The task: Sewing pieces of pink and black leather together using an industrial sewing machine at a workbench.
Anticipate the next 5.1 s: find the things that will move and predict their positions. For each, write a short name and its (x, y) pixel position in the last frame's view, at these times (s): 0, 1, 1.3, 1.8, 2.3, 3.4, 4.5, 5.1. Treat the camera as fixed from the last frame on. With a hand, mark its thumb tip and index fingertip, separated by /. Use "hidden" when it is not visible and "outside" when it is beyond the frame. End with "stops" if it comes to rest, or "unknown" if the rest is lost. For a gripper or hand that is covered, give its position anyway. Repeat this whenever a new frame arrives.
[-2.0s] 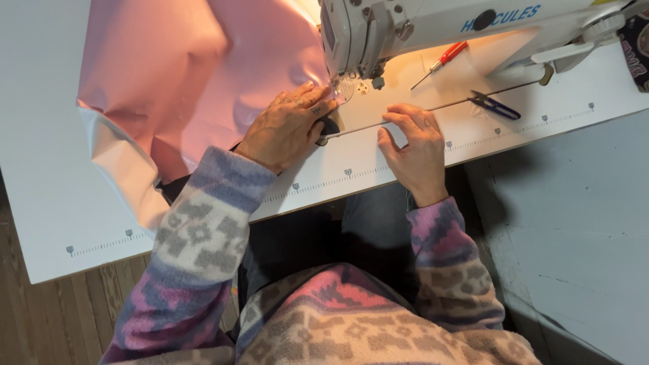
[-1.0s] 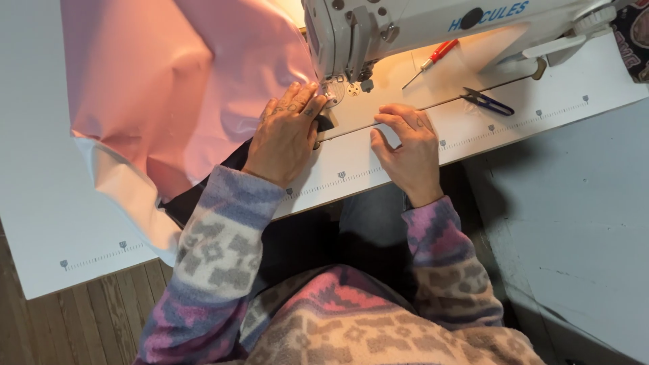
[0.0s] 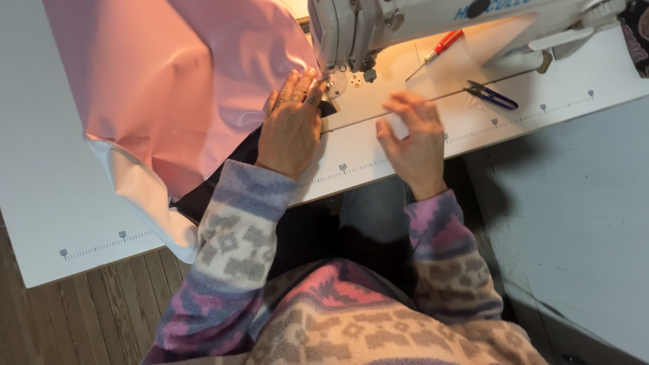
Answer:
pink and black leather piece: (180, 98) (175, 102) (176, 101) (175, 102) (171, 105) (167, 110) (23, 230) (20, 239)
sewing machine reverse lever: (559, 40) (543, 61) (543, 59) (541, 58) (540, 55) (544, 62) stops
left hand: (314, 115)/(321, 79) (317, 111)/(321, 78) (316, 110)/(321, 78) (313, 116)/(322, 79) (314, 126)/(323, 90) (316, 153)/(319, 108) (167, 253)/(159, 228) (184, 258)/(187, 237)
right hand: (382, 124)/(387, 106) (511, 89)/(526, 69) (510, 90)/(524, 67) (505, 88)/(522, 66) (502, 86)/(521, 63) (459, 104)/(524, 82) (203, 238)/(208, 227) (202, 188)/(207, 206)

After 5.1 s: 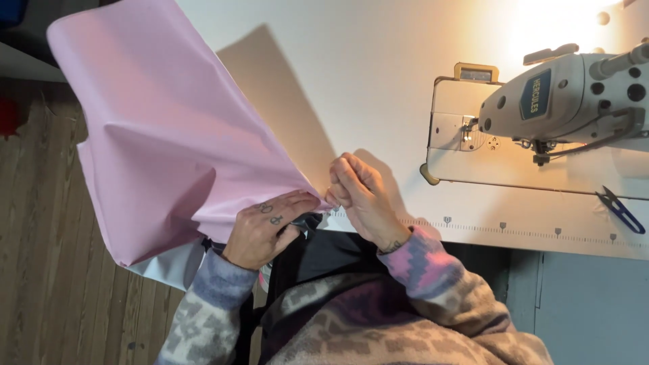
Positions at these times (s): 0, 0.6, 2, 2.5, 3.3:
pink and black leather piece: (172, 147) (165, 140) (205, 54) (208, 28) (229, 38)
left hand: (301, 220)/(312, 202) (269, 167)/(282, 148) (247, 183)/(274, 160) (273, 116)/(264, 54) (292, 158)/(294, 114)
right hand: (342, 162)/(339, 180) (299, 237)/(300, 218) (485, 235)/(496, 226) (487, 203)/(495, 194) (484, 206)/(488, 199)

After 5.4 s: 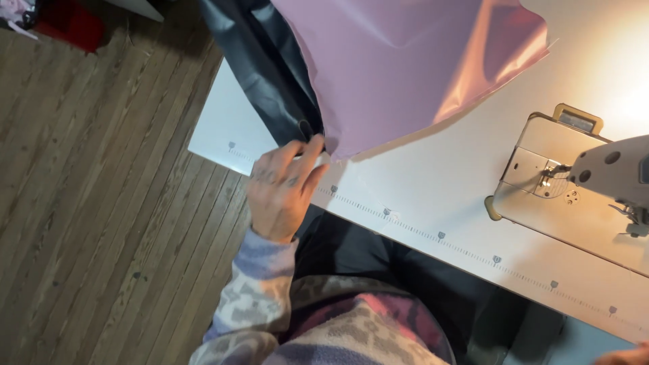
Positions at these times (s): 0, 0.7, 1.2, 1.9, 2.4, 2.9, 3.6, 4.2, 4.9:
pink and black leather piece: (375, 66) (365, 55) (354, 54) (342, 56) (342, 56) (342, 59) (336, 49) (344, 39) (348, 59)
blue thread snips: hidden (376, 183) (357, 156) (347, 176) (354, 189) (382, 203) (379, 189) (286, 131) (569, 254)
left hand: (321, 163)/(314, 141) (323, 156)/(323, 149) (302, 155)/(305, 147) (315, 165)/(316, 159) (279, 166)/(274, 158) (293, 136)/(286, 137) (279, 125)/(276, 126) (273, 126)/(276, 132) (144, 150)/(134, 160)
right hand: (612, 314)/(626, 314) (371, 193)/(385, 173) (353, 162)/(363, 154) (338, 179)/(351, 177) (346, 187)/(357, 186) (372, 201)/(381, 198) (370, 189)/(381, 181) (299, 147)/(319, 138) (551, 247)/(568, 240)

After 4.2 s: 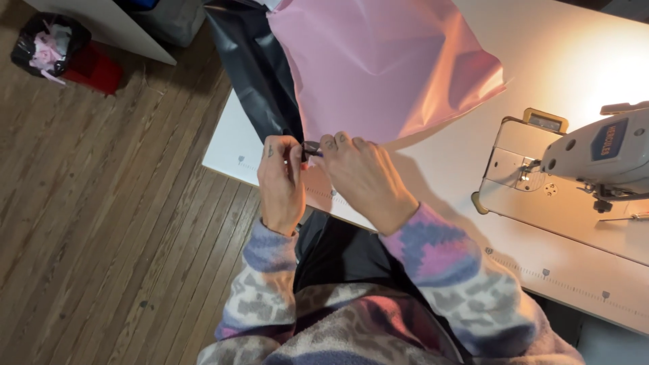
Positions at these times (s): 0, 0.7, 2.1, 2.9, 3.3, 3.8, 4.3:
pink and black leather piece: (355, 71) (362, 83) stops
blue thread snips: (314, 149) (569, 249) (386, 234) (568, 271) outside outside outside
left hand: (296, 147)/(298, 152) (184, 172)/(174, 181) (339, 232)/(339, 226) (261, 228)/(265, 221) (330, 274)/(345, 251) (360, 233)/(387, 197) (402, 231)/(428, 211)
right hand: (319, 164)/(336, 156) (554, 246)/(568, 238) (388, 231)/(380, 249) (378, 255)/(378, 275) (638, 282)/(638, 291) outside (588, 216)/(602, 212)

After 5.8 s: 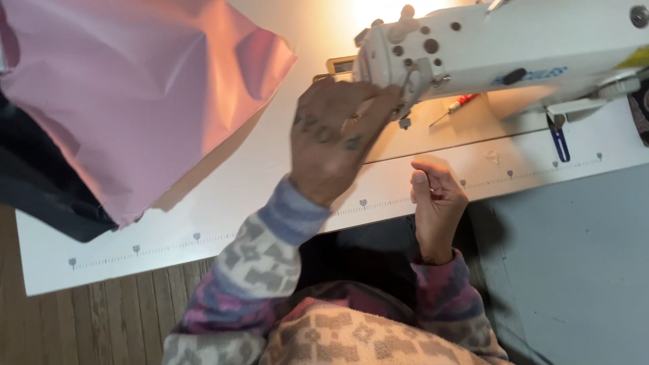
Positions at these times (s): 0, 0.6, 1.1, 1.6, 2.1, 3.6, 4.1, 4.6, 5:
white sewing thread: (393, 101) (337, 104) (305, 112) (313, 216) (366, 150) (338, 120) (345, 199) (376, 249) (382, 261)
left hand: (375, 112)/(381, 89) (329, 110)/(330, 101) (293, 125)/(292, 116) (271, 278)/(272, 268) (337, 133)/(350, 127) (315, 136)/(319, 128) (341, 214)/(346, 205) (367, 248)/(364, 242) (373, 265)/(369, 258)
right hand: (417, 172)/(414, 165) (408, 178)/(406, 169) (448, 173)/(441, 168) (376, 180)/(348, 159) (371, 170)/(361, 179) (361, 117)/(363, 106) (402, 203)/(403, 199) (546, 139)/(556, 134) (568, 149)/(553, 156)

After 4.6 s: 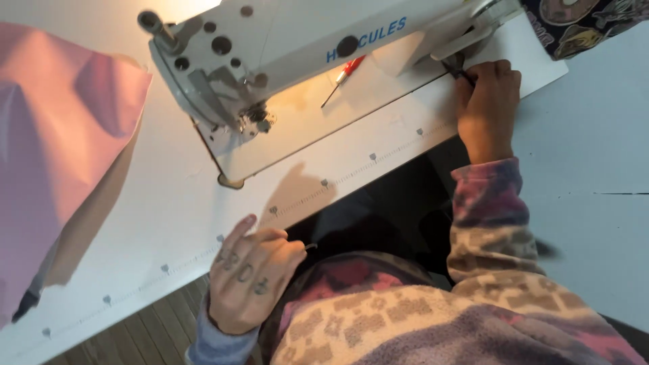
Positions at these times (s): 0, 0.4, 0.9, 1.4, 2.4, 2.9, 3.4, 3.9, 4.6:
blue thread snips: (461, 73) (479, 76) (313, 235) (313, 226) (407, 100) stops
white sewing thread: (309, 246) (310, 262) (298, 231) (293, 232) (254, 228) (273, 135) (232, 115) (229, 110) (226, 110)
left hand: (300, 248)/(294, 243) (303, 268)/(293, 264) (297, 240)/(286, 238) (296, 238)/(283, 234) (239, 235)/(256, 235) (127, 130)/(140, 130) (203, 95)/(198, 90) (211, 103)/(204, 100) (213, 105)/(207, 105)
right hand: (464, 80)/(473, 72) (483, 86)/(473, 96) (336, 234)/(329, 250) (331, 220)/(317, 229) (264, 233)/(260, 226) (282, 140)/(277, 140) (242, 121)/(237, 118) (240, 113)/(241, 111) (238, 115)/(245, 115)

